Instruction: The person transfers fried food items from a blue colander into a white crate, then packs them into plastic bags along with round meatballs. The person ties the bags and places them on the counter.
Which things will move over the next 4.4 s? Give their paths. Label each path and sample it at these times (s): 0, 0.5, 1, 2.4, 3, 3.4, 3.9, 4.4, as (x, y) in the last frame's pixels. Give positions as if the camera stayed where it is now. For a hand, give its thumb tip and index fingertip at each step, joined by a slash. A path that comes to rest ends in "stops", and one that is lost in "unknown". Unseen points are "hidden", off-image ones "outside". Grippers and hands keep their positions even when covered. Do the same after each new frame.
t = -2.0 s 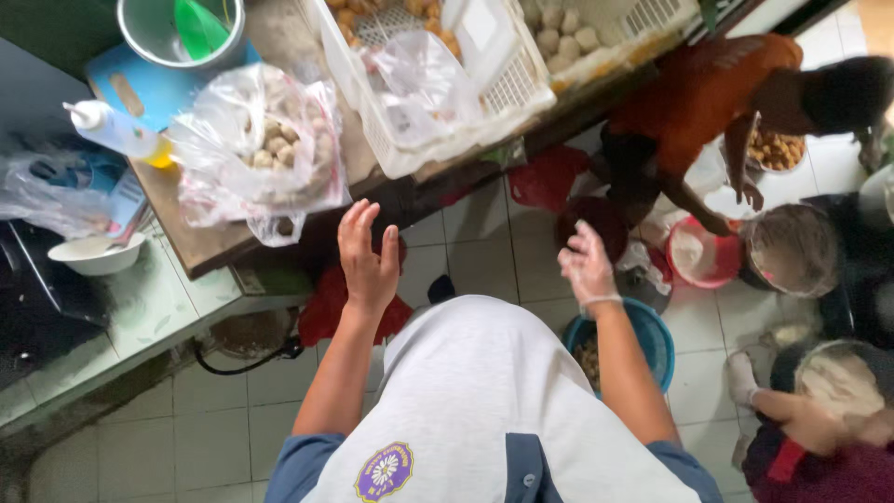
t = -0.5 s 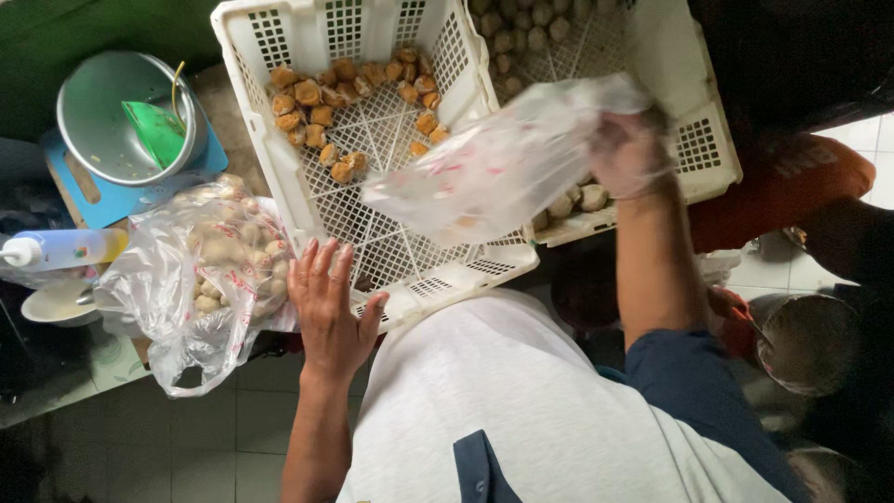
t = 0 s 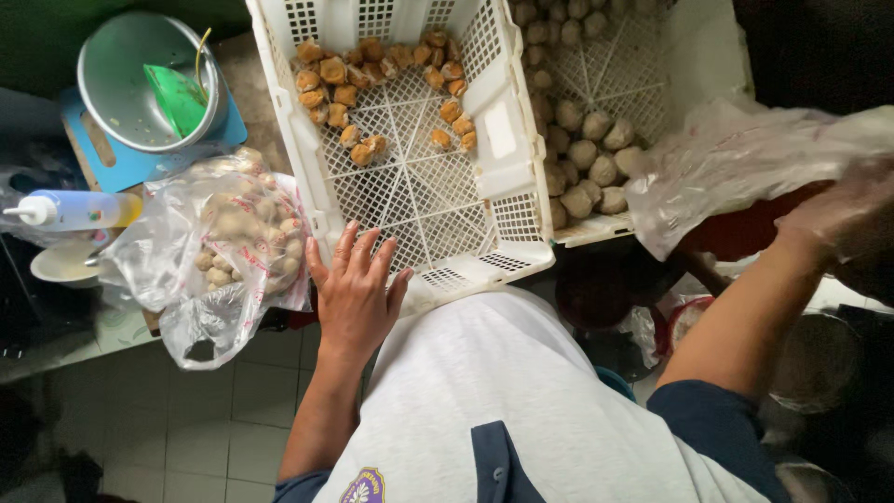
empty clear plastic bag: (740, 165) (657, 145) stops
left hand: (409, 271)/(390, 241) (405, 261)/(391, 236) (411, 244)/(392, 224) (415, 238)/(397, 217) (455, 235)/(445, 206) (494, 378)/(520, 365) (487, 368)/(500, 346) (593, 375)/(592, 343)
right hand: (871, 150)/(872, 133) (690, 206)/(724, 156) (368, 160)/(347, 134) (440, 160)/(434, 126) (581, 454)/(579, 449) (501, 480)/(510, 482) (508, 496)/(506, 495) (578, 451)/(581, 463)

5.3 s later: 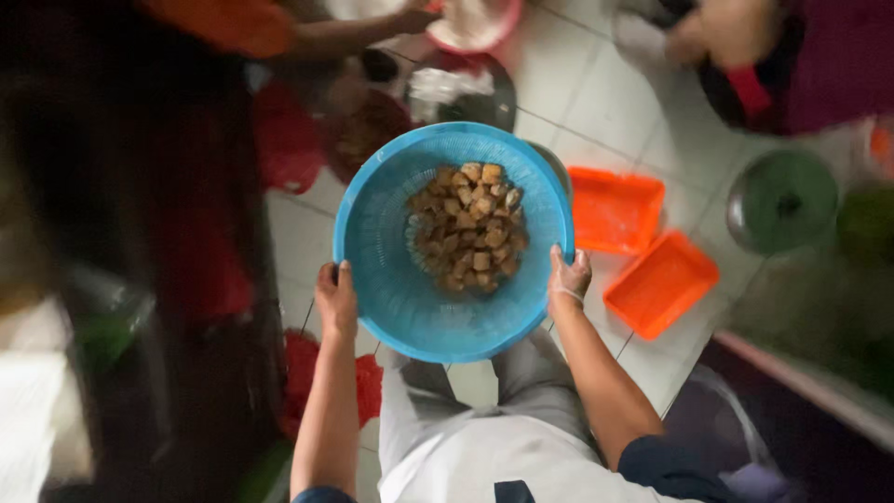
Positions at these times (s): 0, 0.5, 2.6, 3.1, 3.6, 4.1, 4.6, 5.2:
blue plastic colander: (454, 240) outside outside outside outside (415, 122) (492, 291) (480, 242)
batch of fried food pieces: (468, 226) (22, 354) outside outside stops
left hand: (345, 256)/(349, 263) outside unknown
right hand: (555, 242)/(560, 251) (227, 195)/(209, 147) outside outside outside (547, 196)/(617, 162) (536, 277)/(578, 274) (506, 273)/(525, 257)

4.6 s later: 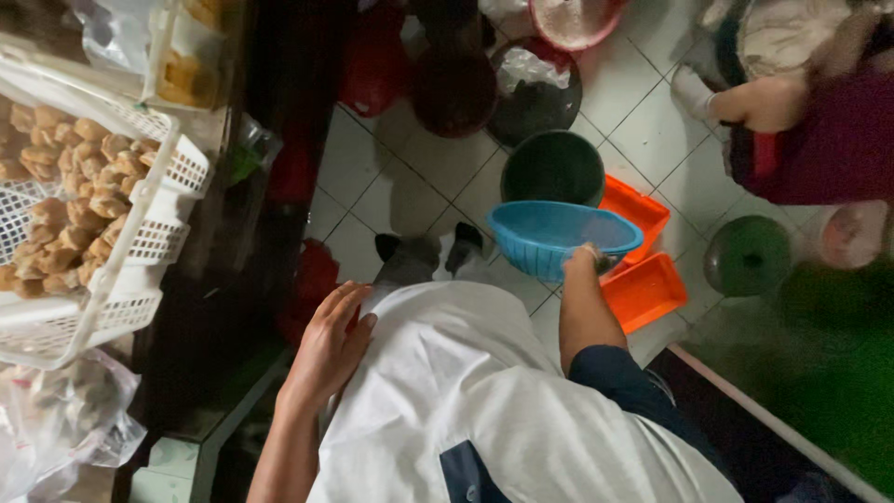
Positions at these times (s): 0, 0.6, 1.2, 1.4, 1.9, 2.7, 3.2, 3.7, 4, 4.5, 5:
blue plastic colander: (563, 238) (565, 197) (530, 180) (455, 182) stops
batch of fried food pieces: (81, 203) (81, 203) (81, 203) (81, 203) (75, 247) (74, 252) (48, 260) (48, 260) (48, 260) (51, 257) (68, 240)
left hand: (370, 319)/(364, 290) (361, 311)/(351, 287) (43, 323)/(21, 315) (53, 307)/(45, 306) (104, 336)/(41, 334) (114, 348)/(69, 341) (119, 340)/(74, 330) (125, 339)/(82, 329) (124, 343)/(82, 332) (118, 337)/(76, 329) (107, 313)/(71, 307)
right hand: (598, 238)/(627, 247) (567, 232)/(583, 226) (500, 207)/(509, 191) (410, 131)/(413, 109) (143, 242)/(54, 265) (124, 262)/(63, 274) (53, 210)/(20, 194) (48, 204)/(6, 201) (78, 210)/(31, 222) (88, 282)/(40, 287) (126, 198)/(78, 183)

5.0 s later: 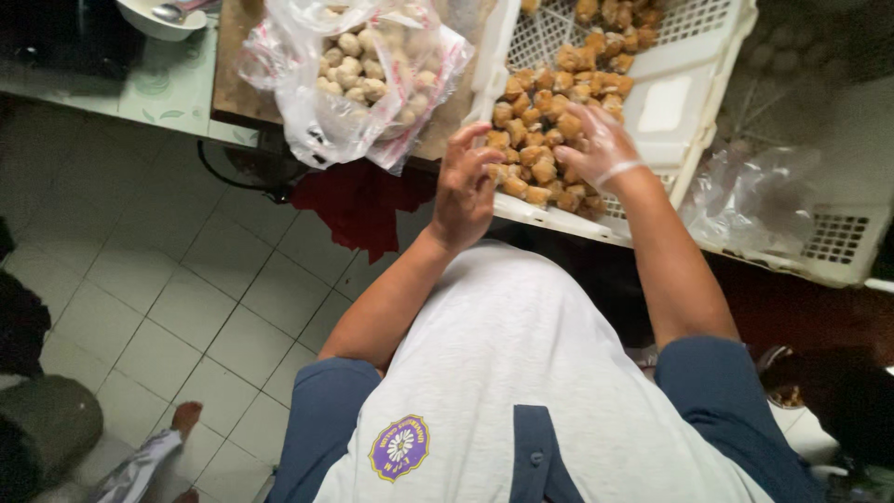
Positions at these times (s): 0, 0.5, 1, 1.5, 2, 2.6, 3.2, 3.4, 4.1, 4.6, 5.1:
left hand: (485, 176)/(501, 160) (547, 201)/(547, 192) (555, 250)/(573, 227) (506, 133)/(492, 87) (485, 125)/(479, 83) (454, 126)/(462, 93) (541, 156)/(532, 143) (545, 151)/(538, 148) (533, 137)/(535, 109) (532, 151)/(527, 125) (558, 177)/(539, 177)
right hand: (561, 148)/(574, 107) (664, 272)/(679, 264) (628, 294)/(640, 284) (632, 299)/(647, 289) (718, 228)/(769, 215) (582, 321)/(582, 310) (725, 311)/(732, 310) (618, 296)/(625, 292) (622, 144)/(631, 131) (553, 67)/(540, 53) (516, 89)/(510, 68)

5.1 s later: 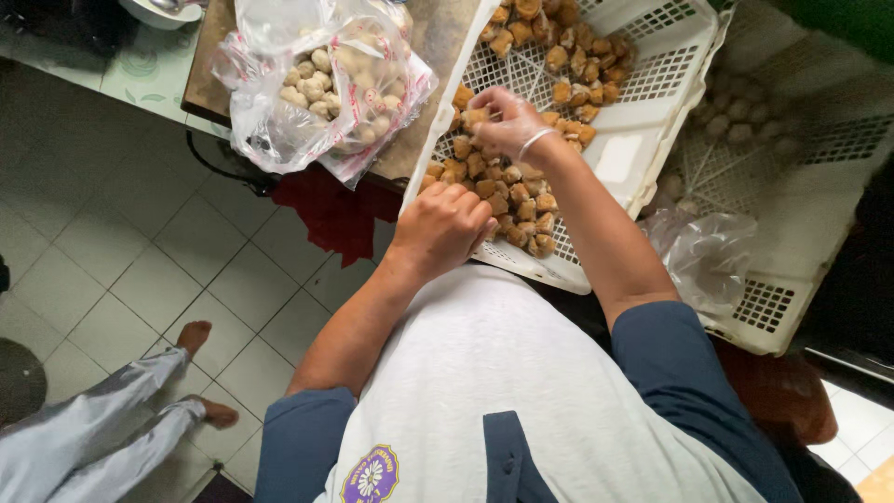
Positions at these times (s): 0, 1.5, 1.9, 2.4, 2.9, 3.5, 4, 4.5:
left hand: (491, 225)/(473, 222) (481, 251)/(473, 246) (482, 254)/(474, 246) (481, 250)/(475, 242) stops
right hand: (478, 132)/(476, 112) (540, 140)/(537, 117) (479, 156)/(480, 126) (535, 182)/(539, 160) (472, 191)/(470, 154) (548, 144)/(530, 115) (516, 171)/(517, 149) (590, 142)/(595, 117)

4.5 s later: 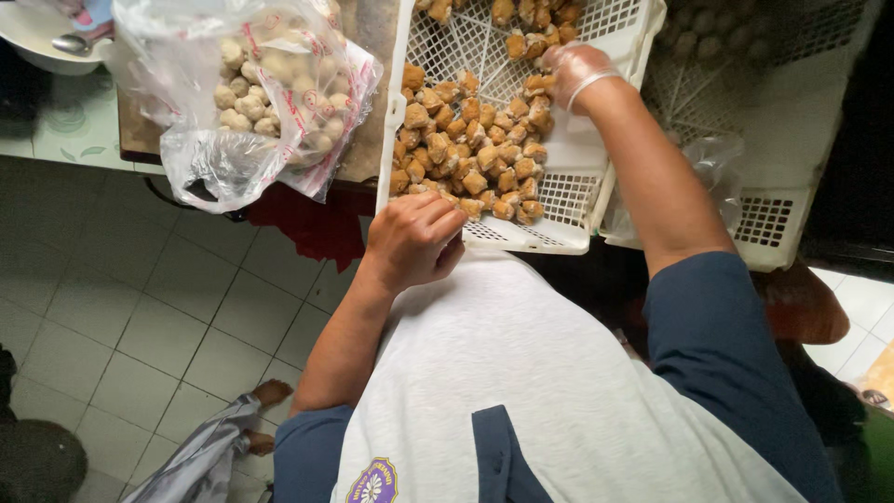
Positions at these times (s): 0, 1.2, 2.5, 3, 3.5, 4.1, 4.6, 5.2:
left hand: (456, 237)/(455, 226) (451, 229)/(447, 225) (405, 220)/(418, 207) (413, 223)/(424, 211) (416, 221)/(428, 210) (410, 216)/(425, 205) (413, 210)/(424, 202) (467, 211)/(463, 202)
right hand: (549, 89)/(547, 61) (523, 101)/(523, 77) (428, 172)/(410, 149) (549, 117)/(537, 95) (550, 124)/(532, 98) (546, 121)/(538, 113) (546, 126)/(534, 116) (502, 175)/(503, 152)

